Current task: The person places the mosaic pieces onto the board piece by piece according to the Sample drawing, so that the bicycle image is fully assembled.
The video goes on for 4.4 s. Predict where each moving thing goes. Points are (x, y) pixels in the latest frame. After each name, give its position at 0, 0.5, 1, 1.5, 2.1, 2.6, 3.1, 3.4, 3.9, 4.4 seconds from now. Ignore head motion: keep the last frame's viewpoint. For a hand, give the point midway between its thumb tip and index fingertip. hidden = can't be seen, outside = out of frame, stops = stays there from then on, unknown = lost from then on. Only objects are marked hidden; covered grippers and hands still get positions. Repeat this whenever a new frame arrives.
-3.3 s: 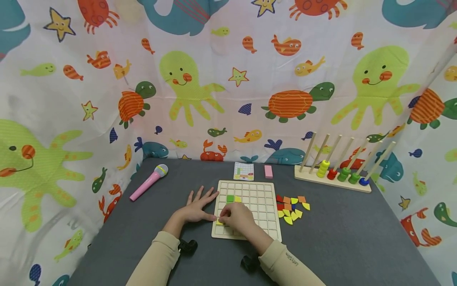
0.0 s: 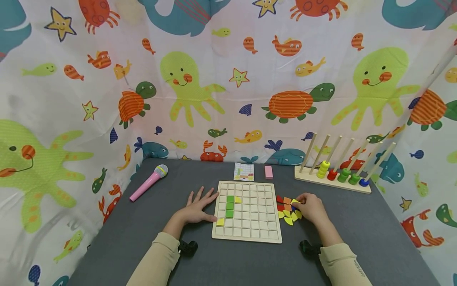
yellow quarter-circle mosaic piece: (295, 201) (290, 193) (277, 194) (263, 200) (245, 208) (233, 217) (229, 222) stops
right hand: (296, 202) (292, 192) (279, 190) (264, 197) (247, 208) (236, 215) (230, 219) (229, 220) (230, 220) (242, 210)

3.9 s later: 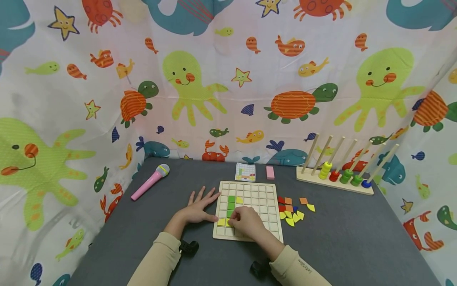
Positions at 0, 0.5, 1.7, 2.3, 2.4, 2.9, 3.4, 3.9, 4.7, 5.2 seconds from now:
yellow quarter-circle mosaic piece: (311, 207) (311, 207) (311, 207) (311, 207) (311, 207) (311, 206) (314, 207) (304, 202) (281, 203) (271, 209)
right hand: (231, 221) (243, 211) (288, 198) (309, 197) (312, 199) (314, 205) (315, 208) (306, 203) (283, 203) (273, 207)

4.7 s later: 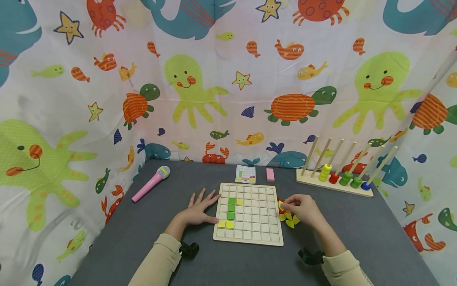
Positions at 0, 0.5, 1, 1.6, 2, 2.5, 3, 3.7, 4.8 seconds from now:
yellow quarter-circle mosaic piece: (281, 204) (271, 210) (260, 213) (240, 216) (228, 228) (222, 231) stops
right hand: (283, 204) (274, 208) (261, 212) (243, 216) (231, 224) (223, 228) (224, 226) (224, 226) (234, 218)

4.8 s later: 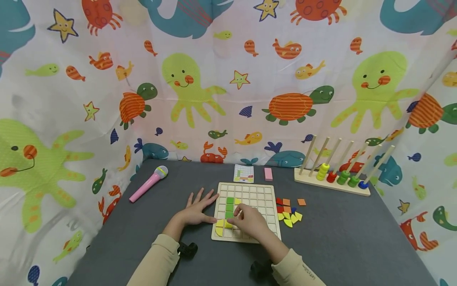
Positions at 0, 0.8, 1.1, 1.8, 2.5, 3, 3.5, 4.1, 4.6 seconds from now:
yellow quarter-circle mosaic piece: (298, 216) (298, 216) (298, 216) (298, 216) (298, 216) (299, 215) (291, 207) (271, 212) (255, 216)
right hand: (233, 218) (268, 210) (278, 212) (299, 208) (302, 214) (301, 216) (292, 208) (273, 211) (258, 213)

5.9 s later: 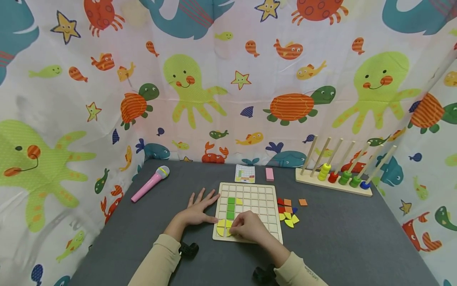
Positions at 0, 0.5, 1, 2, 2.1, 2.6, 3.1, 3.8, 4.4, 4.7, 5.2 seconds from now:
right hand: (233, 229) (231, 229) (237, 219) (269, 195) (271, 194) (284, 190) (295, 190) (303, 199) (304, 201) (304, 201) (299, 198)

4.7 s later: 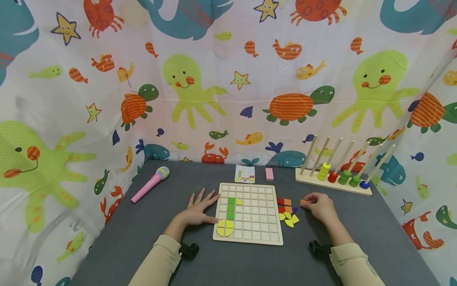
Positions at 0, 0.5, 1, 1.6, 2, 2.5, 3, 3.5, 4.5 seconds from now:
orange square mosaic piece: (303, 203) (298, 197) (287, 199) (273, 208) (264, 210) (253, 216) (243, 219) (239, 223) (238, 225)
right hand: (304, 201) (299, 197) (288, 198) (275, 205) (266, 209) (254, 215) (244, 218) (241, 219) (239, 222)

